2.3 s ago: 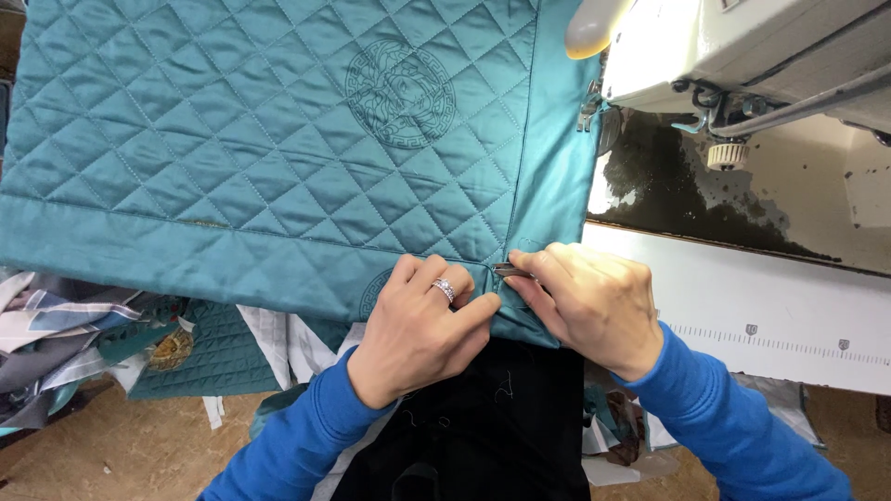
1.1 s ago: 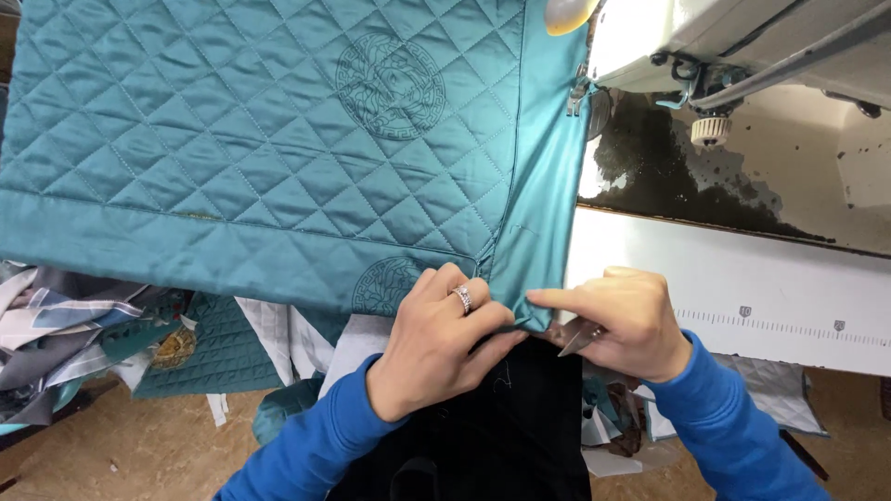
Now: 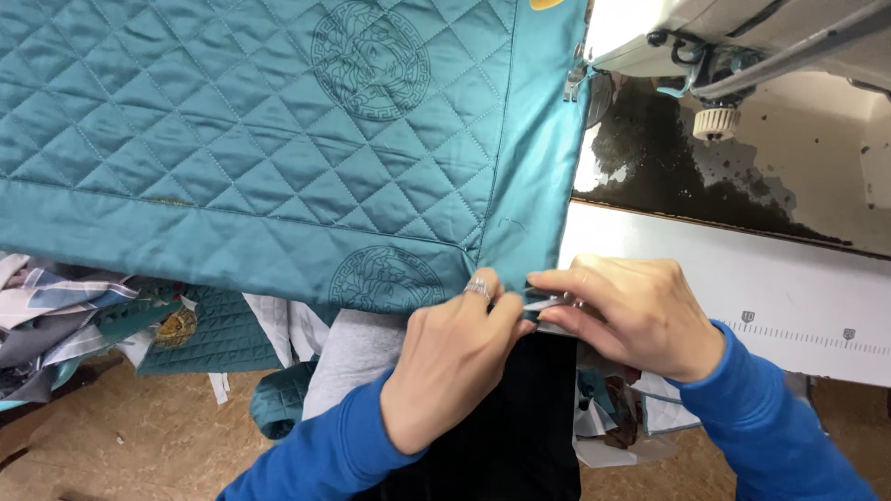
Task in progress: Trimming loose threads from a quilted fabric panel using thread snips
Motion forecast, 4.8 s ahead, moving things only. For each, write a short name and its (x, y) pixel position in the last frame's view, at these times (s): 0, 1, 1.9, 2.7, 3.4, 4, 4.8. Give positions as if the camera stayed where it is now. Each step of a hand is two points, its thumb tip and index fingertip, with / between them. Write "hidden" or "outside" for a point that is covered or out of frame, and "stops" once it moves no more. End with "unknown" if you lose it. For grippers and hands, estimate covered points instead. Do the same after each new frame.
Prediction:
teal quilted fabric panel: (285, 146) (294, 152) (274, 154) (275, 160) stops
metal thread snips: (551, 302) (527, 323) (540, 292) (531, 324) (546, 322) (587, 315) (569, 337)
left hand: (525, 317)/(500, 319) (495, 325)/(514, 323) (490, 348)/(505, 336) (490, 337)/(505, 331) (489, 352)/(503, 347) (472, 378)/(501, 354) (480, 362)/(486, 360)
right hand: (548, 308)/(540, 277) (547, 306)/(544, 310) (516, 293)/(557, 307) (544, 319)/(543, 313) (543, 328)/(549, 310) (532, 306)/(531, 342) (507, 334)/(512, 343)

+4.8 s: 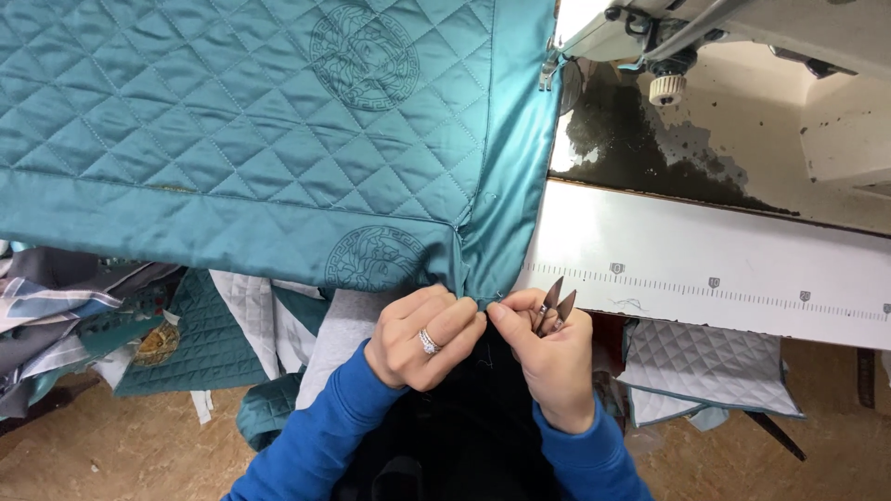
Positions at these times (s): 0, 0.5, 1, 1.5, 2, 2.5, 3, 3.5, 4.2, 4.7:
metal thread snips: (554, 306) (559, 308) (572, 326) (585, 289) (574, 302) (559, 318) (570, 305) (580, 293) (526, 301) (506, 275)
left hand: (474, 317)/(479, 317) (466, 320)/(477, 317) (465, 318)/(476, 311) (458, 297)/(477, 284) (474, 277)/(479, 267) (486, 274)/(494, 265) (489, 270)/(496, 262) (492, 272)/(490, 263) (477, 272)/(491, 257) (477, 278)/(495, 232)
right hand: (497, 307)/(501, 315) (505, 303)/(505, 307) (522, 318)/(510, 321) (527, 295)/(516, 301) (501, 275)/(506, 261) (532, 272)/(523, 274) (562, 261)/(547, 259) (540, 258)/(546, 271) (505, 273)/(505, 267) (552, 341)/(560, 363)

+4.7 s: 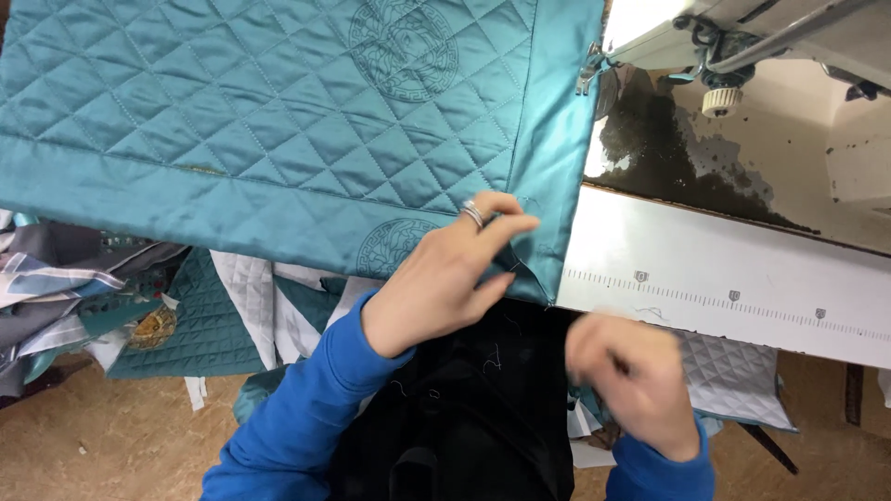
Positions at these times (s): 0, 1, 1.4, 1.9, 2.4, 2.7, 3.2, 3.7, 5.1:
teal quilted fabric panel: (303, 136) (300, 112) (299, 113) (297, 111) (298, 113) (297, 112) (293, 110) (288, 111) (275, 113)
metal thread snips: (533, 275) (496, 224) (495, 225) (495, 224) (493, 225) (488, 226) (544, 265) (527, 281) (534, 199)
left hand: (504, 277)/(527, 232) (488, 280)/(499, 280) (484, 281)/(496, 280) (481, 283)/(498, 279) (485, 283)/(500, 282) (487, 285)/(498, 285) (498, 290)/(489, 296) (421, 221)/(433, 213) (402, 232)/(424, 214)
right hand: (586, 344)/(587, 367) (507, 225)/(507, 222) (501, 228)/(505, 222) (506, 228)/(509, 225) (505, 225)/(506, 227) (500, 227)/(507, 233) (489, 262)/(500, 242) (488, 262)/(517, 285) (508, 209)/(507, 207)

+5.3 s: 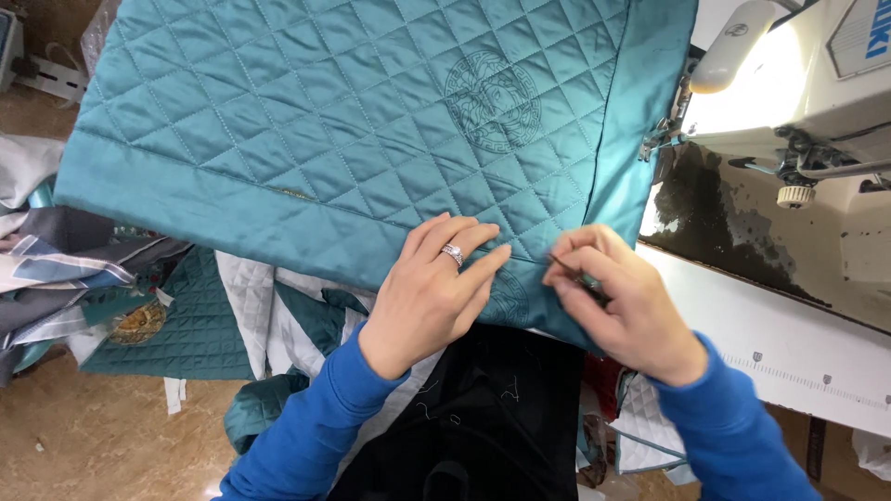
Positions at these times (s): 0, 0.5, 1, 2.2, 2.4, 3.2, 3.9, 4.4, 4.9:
teal quilted fabric panel: (383, 150) (392, 142) (388, 140) (385, 116) (381, 127) (410, 126) (404, 129) (384, 122) (388, 120)
metal thread snips: (582, 278) (548, 364) (556, 290) (568, 372) (649, 354) (662, 332) (690, 447) (545, 262) (550, 258)
left hand: (485, 267)/(505, 251) (482, 265)/(491, 243) (468, 258)/(486, 242) (467, 264)/(488, 245) (519, 345)/(526, 281) (544, 280)/(556, 279) (525, 291)/(555, 276) (480, 198)/(484, 216) (481, 197)/(486, 225)
right hand: (559, 278)/(552, 281) (508, 338)/(494, 339) (533, 280)/(541, 293) (523, 339)/(526, 359) (590, 334)/(641, 312) (622, 322)/(628, 290) (641, 431)/(635, 449) (542, 276)/(551, 231) (543, 269)/(549, 229)

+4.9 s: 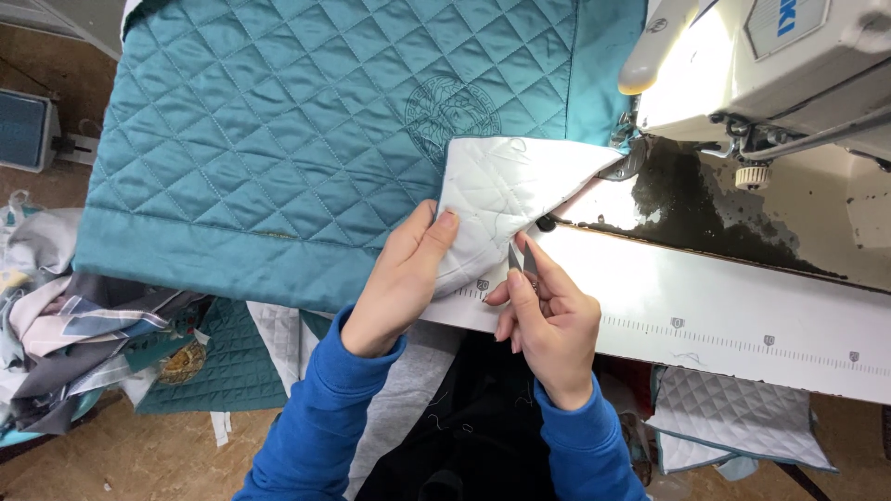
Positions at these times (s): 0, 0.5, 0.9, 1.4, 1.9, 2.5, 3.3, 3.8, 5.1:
teal quilted fabric panel: (348, 156) (350, 154) (350, 153) (350, 155) (347, 155) (347, 157) (357, 136) (361, 145) (349, 164)
metal thread snips: (523, 264) (535, 260) (559, 249) (533, 259) (517, 258) (583, 260) (549, 255) (590, 358) (506, 282)
left hand: (447, 214)/(458, 240) (446, 210)/(462, 233) (438, 197)/(458, 212) (436, 198)/(452, 212) (438, 202)/(452, 215) (441, 204)/(455, 218) (439, 172)/(450, 190) (525, 383)/(520, 362) (435, 306)/(434, 302)
right hand: (517, 276)/(519, 235) (527, 269)/(530, 232) (551, 253)/(555, 219) (524, 270)/(524, 236) (509, 265)/(501, 250) (548, 259)/(552, 244) (499, 227)/(496, 246) (574, 364)/(559, 330) (483, 270)/(493, 264)

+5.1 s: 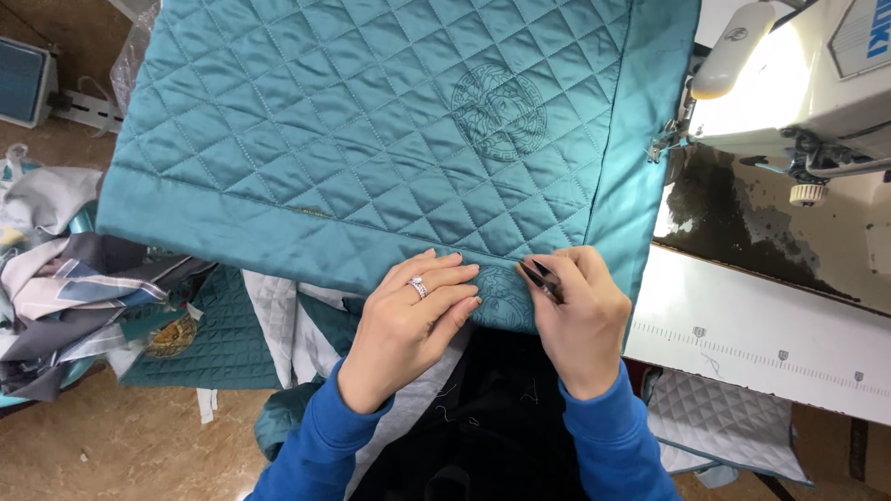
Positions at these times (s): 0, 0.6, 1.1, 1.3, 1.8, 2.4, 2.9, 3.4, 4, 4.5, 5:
teal quilted fabric panel: (404, 146) (395, 145) (398, 142) (398, 143) (457, 252) (498, 274) (474, 250) (479, 244) (486, 245) (449, 232) (436, 230)
metal thread snips: (543, 280) (548, 297) (493, 383) (524, 347) (664, 355) (700, 245) (674, 275) (658, 311) (716, 315) (682, 286) (602, 259)
left hand: (476, 298)/(475, 293) (458, 290)/(454, 287) (392, 279)/(390, 242) (318, 298)/(345, 214) (445, 441)/(471, 422) (676, 442)/(656, 388) (554, 216)/(573, 160) (612, 425)/(614, 365) (640, 386)/(615, 323) (531, 270)/(545, 256) (525, 234)/(516, 209)
right hand: (520, 266)/(532, 261) (512, 265)/(502, 282) (435, 363)/(438, 379) (498, 338)/(510, 302) (683, 348)/(650, 319) (674, 240)/(668, 232) (664, 260)/(659, 245) (643, 288)/(631, 276) (652, 299)/(684, 281) (662, 291)/(641, 264) (589, 268)/(602, 221)

